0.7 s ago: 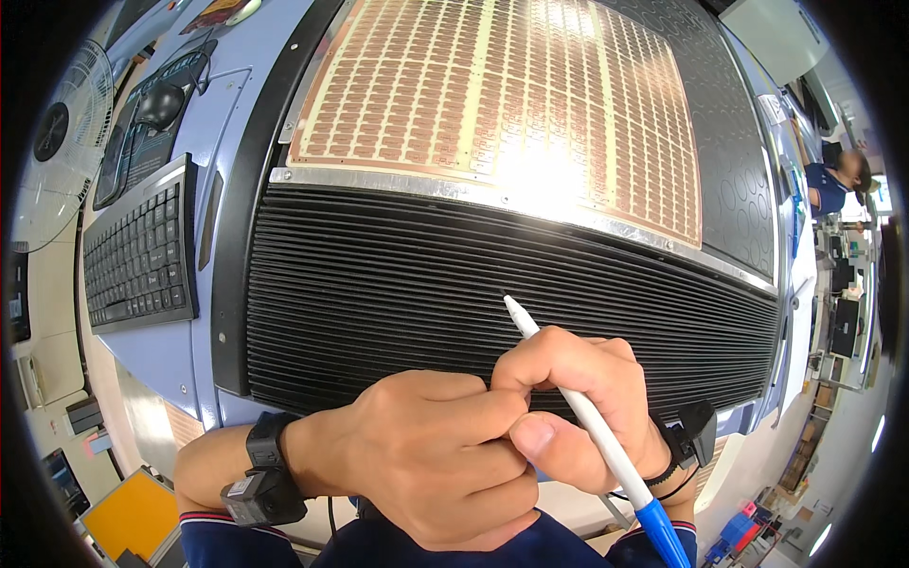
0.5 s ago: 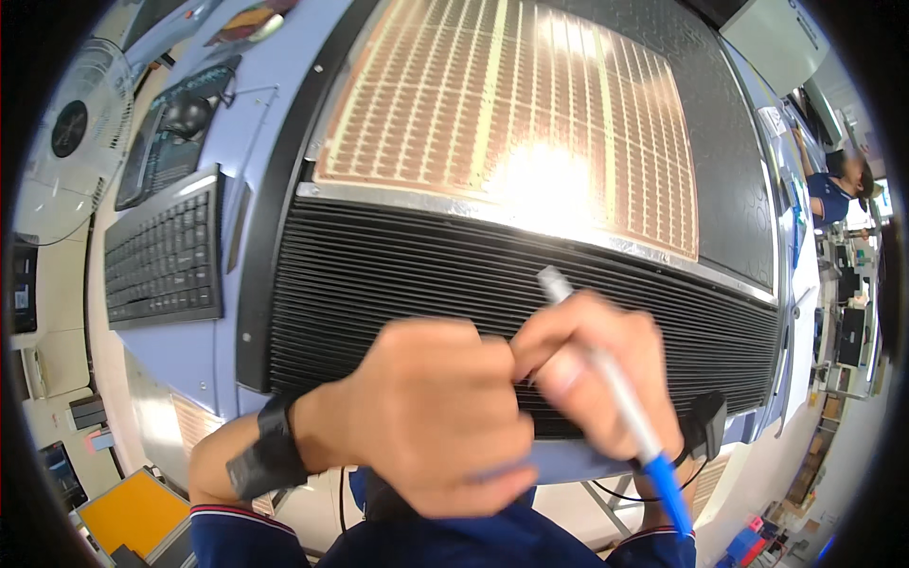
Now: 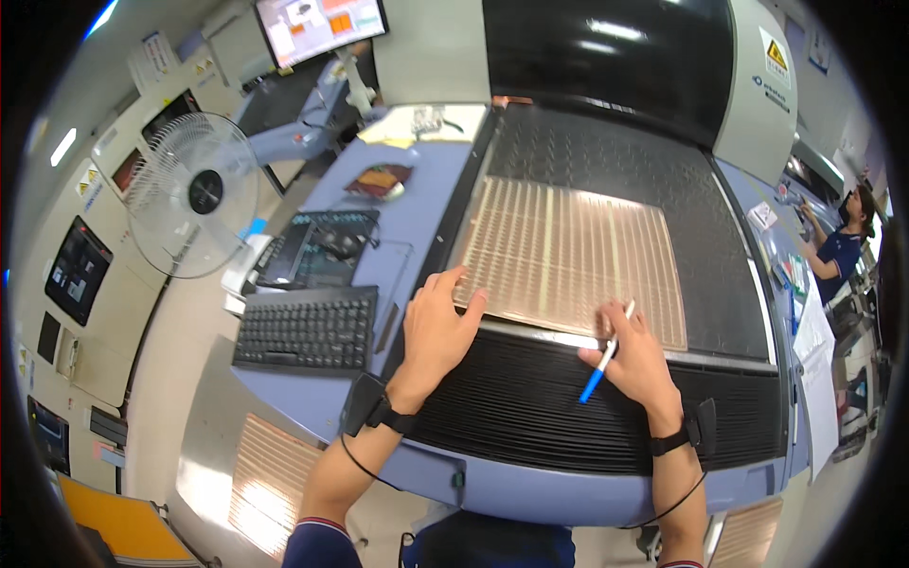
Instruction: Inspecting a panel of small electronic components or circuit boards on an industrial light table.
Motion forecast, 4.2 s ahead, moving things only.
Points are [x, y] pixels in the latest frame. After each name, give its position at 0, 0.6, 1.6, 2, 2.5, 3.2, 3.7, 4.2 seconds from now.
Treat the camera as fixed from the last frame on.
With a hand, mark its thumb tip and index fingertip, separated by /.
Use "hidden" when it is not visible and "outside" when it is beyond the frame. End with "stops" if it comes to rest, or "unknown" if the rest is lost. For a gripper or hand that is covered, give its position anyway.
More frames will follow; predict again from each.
white pen with blue cap: [606, 355] [673, 341] [602, 372] [596, 367] [637, 406] [624, 418] stops
copper circuit panel: [571, 260] [625, 218] [583, 262] [587, 263] [587, 263] hidden hidden hidden
left hand: [484, 294]/[465, 268] [530, 329]/[519, 272] [449, 339]/[423, 296] [323, 365]/[315, 357] [581, 445]/[589, 440] [581, 481]/[586, 476] [581, 484]/[566, 478] [578, 481]/[563, 474]
right hand: [592, 348]/[612, 312] [639, 317]/[613, 325] [586, 357]/[609, 325] [586, 350]/[596, 330] [586, 381]/[576, 381] [575, 427]/[566, 415] stops

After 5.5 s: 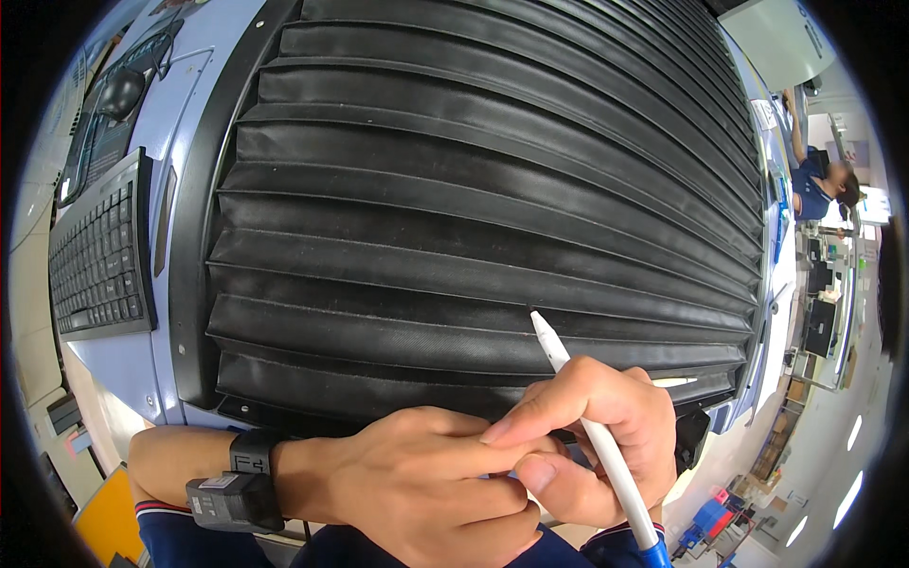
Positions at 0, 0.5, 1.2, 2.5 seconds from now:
left hand: [516, 517]/[493, 514] [527, 511]/[543, 497] [517, 517]/[484, 513] [520, 511]/[491, 511]

